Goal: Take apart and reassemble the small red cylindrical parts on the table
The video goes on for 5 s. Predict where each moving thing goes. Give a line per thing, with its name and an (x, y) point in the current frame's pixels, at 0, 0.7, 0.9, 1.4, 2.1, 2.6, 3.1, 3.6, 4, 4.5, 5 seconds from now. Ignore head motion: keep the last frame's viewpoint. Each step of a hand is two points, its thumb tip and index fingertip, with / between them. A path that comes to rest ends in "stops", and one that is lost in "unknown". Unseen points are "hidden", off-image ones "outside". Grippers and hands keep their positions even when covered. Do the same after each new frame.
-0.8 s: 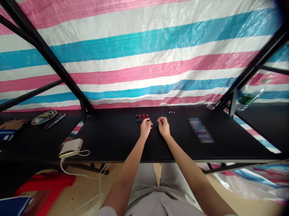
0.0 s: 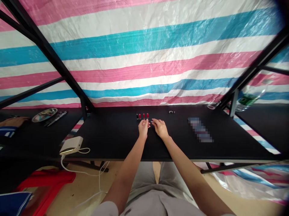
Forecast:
small black cylindrical part: (150, 122) (151, 121) (152, 122) (154, 122) (159, 110) (159, 110) (158, 107) hidden hidden hidden hidden
small translucent gray cap: hidden hidden hidden hidden hidden hidden hidden (160, 116) (166, 124) (170, 124) (174, 123)
left hand: (148, 119)/(148, 122) (150, 122)/(152, 121) (151, 122)/(153, 120) (153, 124)/(154, 120) (152, 124)/(153, 122) (152, 124)/(154, 122) (152, 124)/(154, 122) (151, 124)/(153, 122) (166, 128)/(166, 121) (166, 124)/(167, 120) (158, 120)/(160, 114)
right hand: (153, 123)/(152, 120) (155, 123)/(153, 122) (155, 123)/(153, 122) (155, 123)/(153, 122) (158, 111)/(159, 111) (160, 112)/(160, 111) (157, 110)/(162, 105) (156, 109)/(154, 106) (157, 107)/(155, 106) (157, 109)/(156, 108) (171, 118)/(169, 115)

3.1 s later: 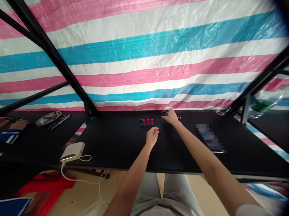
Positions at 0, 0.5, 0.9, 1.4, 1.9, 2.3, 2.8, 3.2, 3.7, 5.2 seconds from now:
small black cylindrical part: (163, 112) hidden hidden hidden hidden hidden (168, 119) (166, 114) stops
small translucent gray cap: hidden (166, 123) (173, 131) (177, 131) (181, 130) (184, 130) (176, 120) (169, 117) (167, 114) (168, 115)
left hand: (157, 131)/(159, 129) (156, 131)/(159, 128) (173, 136)/(172, 128) (173, 131)/(174, 127) (164, 126)/(166, 120) (165, 122)/(167, 122) (168, 121)/(169, 119) (166, 116)/(165, 115) (164, 117)/(164, 116) (156, 124)/(153, 117)
right hand: (163, 115)/(168, 110) (161, 114)/(159, 111) (162, 112)/(160, 110) (162, 114)/(161, 113) (178, 124)/(176, 122) (193, 132)/(188, 133) (176, 122)/(177, 122) (169, 118)/(169, 117) (167, 117)/(167, 116) (167, 125)/(166, 126)

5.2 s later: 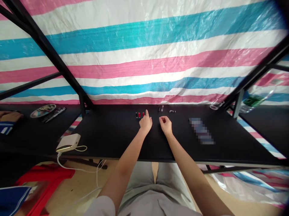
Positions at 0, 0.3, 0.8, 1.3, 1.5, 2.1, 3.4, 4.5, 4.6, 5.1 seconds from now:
small red cylindrical part: (147, 115) (154, 119) (154, 120) (152, 119) (151, 118) (150, 118) (159, 109) stops
small red cylindrical part: (144, 114) (144, 114) (144, 114) (144, 114) (144, 114) (144, 114) (144, 114) (143, 114) (144, 114) (149, 118)
small translucent gray cap: hidden hidden hidden hidden hidden (156, 119) (162, 110) stops
left hand: (150, 117)/(147, 110) (152, 118)/(154, 116) (152, 119)/(153, 119) (150, 117)/(151, 118) (153, 119)/(152, 117) (152, 119)/(151, 118) (159, 112)/(158, 112) (146, 119)/(141, 110) (146, 118)/(142, 110) (148, 117)/(148, 116)
right hand: (160, 118)/(160, 119) (160, 119)/(159, 118) (158, 119)/(157, 123) (156, 121)/(156, 121) (156, 121)/(156, 121) (159, 120)/(159, 119) (162, 112)/(163, 112) (159, 119)/(158, 117) (159, 119)/(157, 118) (156, 119)/(154, 117)

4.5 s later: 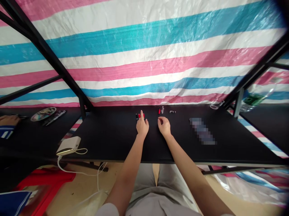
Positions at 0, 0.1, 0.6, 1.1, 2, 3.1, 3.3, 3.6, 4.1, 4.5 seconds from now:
small red cylindrical part: (144, 116) (144, 116) (150, 120) (151, 120) (149, 120) (156, 121) (158, 115) stops
small translucent gray cap: hidden hidden hidden hidden (153, 122) (164, 118) (163, 115) stops
left hand: (146, 120)/(141, 111) (146, 120)/(142, 112) (148, 118)/(148, 118) (152, 120)/(152, 120) (151, 119)/(149, 120) (158, 121)/(157, 120) (160, 117)/(159, 117) (159, 115)/(159, 115) (160, 115)/(158, 115) (160, 117)/(158, 115)
right hand: (159, 120)/(158, 119) (159, 120)/(158, 119) (156, 120)/(155, 119) (157, 121)/(154, 122) (154, 123)/(154, 122) (164, 119)/(164, 119) (163, 117)/(163, 117) stops

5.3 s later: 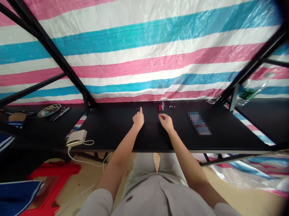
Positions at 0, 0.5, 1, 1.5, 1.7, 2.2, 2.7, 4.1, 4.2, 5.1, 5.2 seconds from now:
small red cylindrical part: (140, 111) (152, 117) (154, 115) (156, 114) (157, 113) (156, 115) (155, 111) (148, 115) (151, 116) (159, 109) (159, 109)
left hand: (143, 115)/(142, 108) (151, 114)/(151, 114) (149, 114)/(149, 113) (135, 117)/(136, 116) (136, 114)/(137, 115) (138, 114)/(137, 114) (143, 110)/(141, 111) (151, 116)/(150, 115) (153, 117)/(152, 116) (160, 112)/(159, 112) (160, 112)/(159, 112)
right hand: (160, 117)/(158, 116) (159, 117)/(158, 116) (157, 115)/(157, 118) (158, 114)/(158, 116) (160, 113)/(159, 116) (159, 115)/(158, 116) (157, 112)/(158, 112) (162, 116)/(163, 116) (164, 115)/(164, 115) (164, 112)/(164, 112) (163, 112)/(163, 111)

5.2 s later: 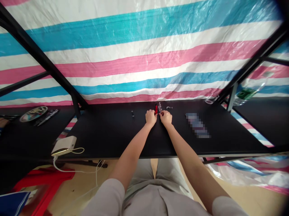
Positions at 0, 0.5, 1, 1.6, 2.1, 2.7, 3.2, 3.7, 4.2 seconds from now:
small black cylindrical part: (133, 114) (133, 114) (133, 114) (137, 116) (149, 121) (147, 121) (147, 120) (146, 115) (155, 115)
small translucent gray cap: hidden hidden hidden hidden hidden hidden (150, 121) (157, 116) (160, 115)
left hand: (156, 114)/(156, 114) (157, 114)/(155, 113) (147, 115)/(147, 113) (136, 116)/(138, 116) (147, 117)/(149, 119) (144, 117)/(146, 119) (146, 116)/(147, 118) (149, 117)/(148, 116) (157, 116)/(156, 116)
right hand: (160, 114)/(160, 114) (160, 113)/(160, 113) (162, 116)/(163, 116) (155, 118)/(154, 117) (153, 117)/(152, 123) (151, 121)/(151, 123) (152, 122)/(151, 121) (158, 120)/(158, 119) (161, 117)/(161, 117)

